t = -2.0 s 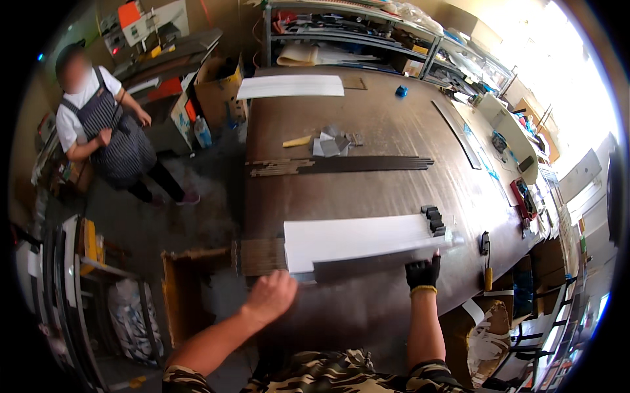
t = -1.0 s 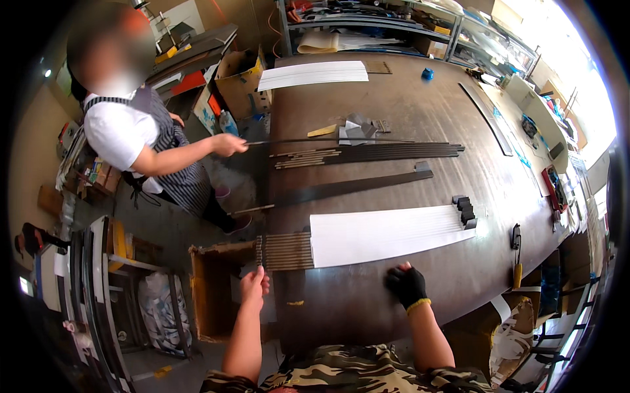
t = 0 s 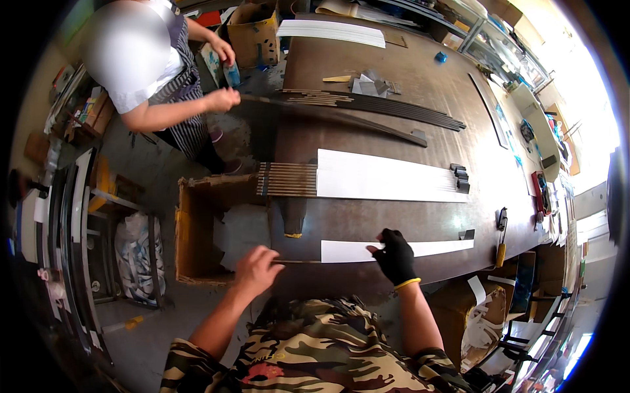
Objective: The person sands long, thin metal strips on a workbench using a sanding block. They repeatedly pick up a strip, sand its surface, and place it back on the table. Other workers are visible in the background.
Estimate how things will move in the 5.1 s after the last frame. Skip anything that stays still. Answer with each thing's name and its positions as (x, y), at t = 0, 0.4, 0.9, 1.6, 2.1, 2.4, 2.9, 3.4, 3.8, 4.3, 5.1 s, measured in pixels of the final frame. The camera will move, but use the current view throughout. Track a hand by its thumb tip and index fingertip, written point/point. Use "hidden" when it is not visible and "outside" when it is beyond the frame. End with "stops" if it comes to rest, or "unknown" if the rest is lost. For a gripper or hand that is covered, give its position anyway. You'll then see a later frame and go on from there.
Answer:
long black strip on a thin rod: (394, 252) (393, 251) (399, 247) (413, 251) (416, 244) (420, 243) (409, 250) (407, 250) stops
yellow-handled tool with metal head: (502, 236) (502, 236) (502, 236) (502, 236) (502, 236) (500, 233) (436, 267) (443, 264) (397, 264) (486, 255) (432, 258)
white backing paper strip: (397, 251) (396, 250) (399, 249) (429, 246) (548, 332) hidden hidden hidden hidden hidden hidden
left hand: (282, 267)/(276, 257) (297, 266)/(294, 268) (300, 264)/(297, 265) (298, 262)/(295, 262) (261, 263)/(260, 259) (267, 263)/(266, 257) (279, 264)/(280, 263) (273, 265)/(274, 264) (273, 265)/(274, 263) stops
right hand: (368, 250)/(381, 241) (298, 292)/(308, 255) (334, 256)/(336, 255) (440, 269)/(442, 263) (505, 341)/(509, 341) (494, 250)/(509, 250) (429, 286)/(436, 284) (441, 281)/(446, 283) (398, 285)/(399, 279) (481, 260)/(480, 267) (428, 277)/(429, 274)

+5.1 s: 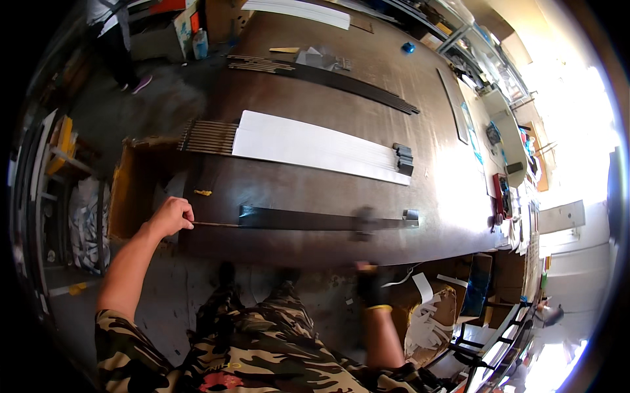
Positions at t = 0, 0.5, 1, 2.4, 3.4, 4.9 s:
long black strip on a thin rod: (327, 222) (335, 223) (330, 224) (295, 109) (292, 99) hidden
long black strip on a thin rod: hidden hidden (326, 168) (326, 168) (317, 177) (341, 227)
yellow-handled tool with metal head: (364, 244) (425, 243) (451, 231) stops
white backing paper strip: hidden hidden hidden hidden (318, 174) (332, 228)
left hand: (190, 227)/(189, 219) (186, 229)/(184, 220) (186, 225)/(188, 221) (170, 103)/(170, 104) (171, 177)/(172, 183) (221, 219)/(217, 216)
right hand: (360, 264)/(361, 262) (421, 253)/(420, 263) (334, 247)/(364, 225) (307, 114)/(300, 120) (337, 177)/(323, 184) (251, 218)/(255, 220)

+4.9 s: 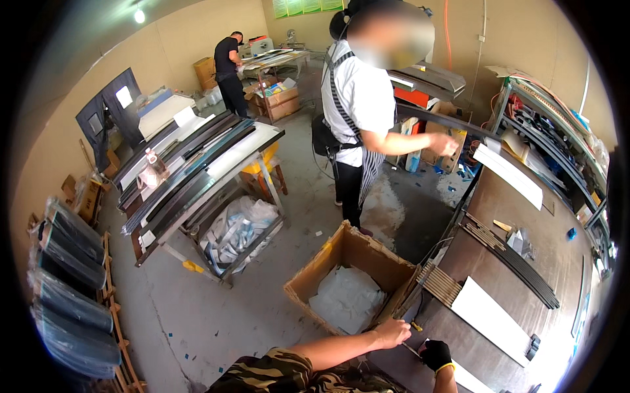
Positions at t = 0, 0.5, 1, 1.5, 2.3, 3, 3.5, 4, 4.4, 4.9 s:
long black strip on a thin rod: (471, 383) (468, 377) (456, 376) (468, 379) (468, 377) (467, 379) (466, 379) (465, 378) (466, 380) (459, 380)
yellow-handled tool with metal head: hidden hidden hidden outside outside outside outside (446, 387) outside outside
white backing paper strip: (471, 382) outside hidden hidden hidden hidden hidden hidden hidden hidden
left hand: (400, 342)/(399, 339) (394, 338)/(392, 335) (372, 325)/(375, 323) (380, 332)/(384, 328) (385, 334)/(387, 332) (381, 334)/(384, 330) (378, 335)/(383, 328) (381, 336)/(386, 329) (376, 336)/(381, 329) (386, 331)/(386, 330)

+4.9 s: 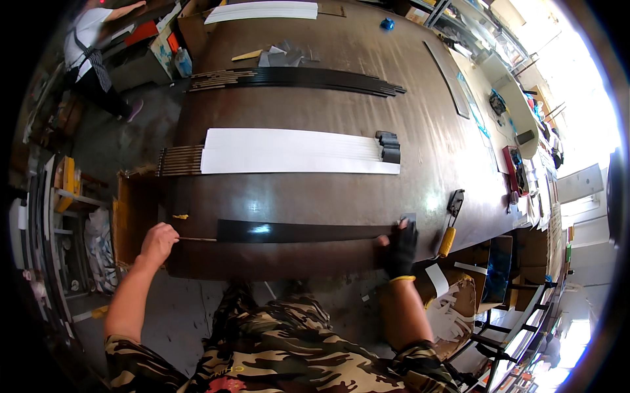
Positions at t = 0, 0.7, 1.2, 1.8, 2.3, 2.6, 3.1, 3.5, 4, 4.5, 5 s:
long black strip on a thin rod: (313, 233) (320, 235) (317, 177) (255, 117) (255, 110) stops
long black strip on a thin rod: hidden hidden hidden (294, 178) (297, 173) (286, 172) (296, 234) (279, 233) (287, 231) (293, 233) (308, 228)
white backing paper strip: hidden hidden hidden hidden (297, 172) (286, 170) (291, 232) (275, 233) (281, 231) (291, 234) (524, 305)
left hand: (175, 240)/(175, 239) (200, 238)/(198, 236) (187, 177)/(187, 178) (158, 138)/(159, 131) (169, 182)/(174, 188) (156, 193)/(163, 195) (169, 236)/(172, 241) (192, 245)/(189, 247) (195, 243)/(192, 243) (193, 242)/(192, 243) (176, 242)/(175, 240)
right hand: (383, 237)/(410, 219) (268, 249)/(283, 238) (377, 174)/(365, 168) (299, 164)/(296, 169) (300, 181)/(293, 188) (306, 169)/(290, 173) (297, 236)/(309, 245) (202, 269)/(213, 232) (223, 242)/(228, 235) (228, 233)/(233, 233) (510, 316)/(509, 316)

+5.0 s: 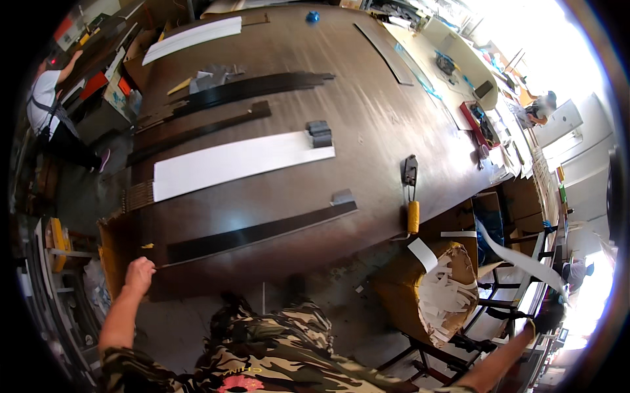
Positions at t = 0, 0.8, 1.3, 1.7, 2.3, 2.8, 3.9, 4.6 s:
long black strip on a thin rod: (261, 233) (269, 228) (250, 234) (245, 236) (256, 233) (258, 232) (262, 233) (267, 231)
yellow-handled tool with metal head: (411, 194) (412, 189) (209, 276) (357, 228) (219, 280) (258, 257) (313, 240) (414, 191)
white backing paper strip: (522, 260) (449, 244) (449, 244) (449, 244) (449, 244) (449, 244) (449, 244) hidden
right hand: (509, 276)/(509, 276) (404, 209)/(415, 211) (235, 295)/(248, 281) (363, 248)/(373, 248) (244, 296)/(247, 286) (282, 277)/(287, 269) (319, 266)/(332, 262) (279, 249)/(296, 216)

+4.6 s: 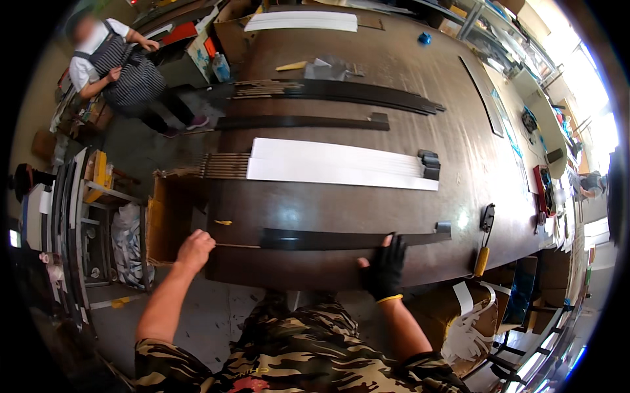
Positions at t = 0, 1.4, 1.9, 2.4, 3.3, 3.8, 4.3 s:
long black strip on a thin rod: (354, 241) (359, 237) (359, 238) (352, 245) (301, 124) (316, 125) (316, 125)
white-backed strip on a thin rod: hidden hidden hidden (338, 181) (338, 181) (351, 184) (354, 180)
left hand: (210, 247)/(210, 248) (240, 246)/(239, 237) (243, 244)/(238, 238) (230, 250)/(224, 245) (206, 146)/(207, 142) (206, 179)/(209, 185) (207, 173)/(209, 181)
right hand: (360, 261)/(390, 235) (350, 258)/(373, 256) (375, 256)/(393, 259) (405, 244)/(395, 235) (362, 187)/(353, 189) (341, 205)/(337, 210) (338, 190)/(334, 197)

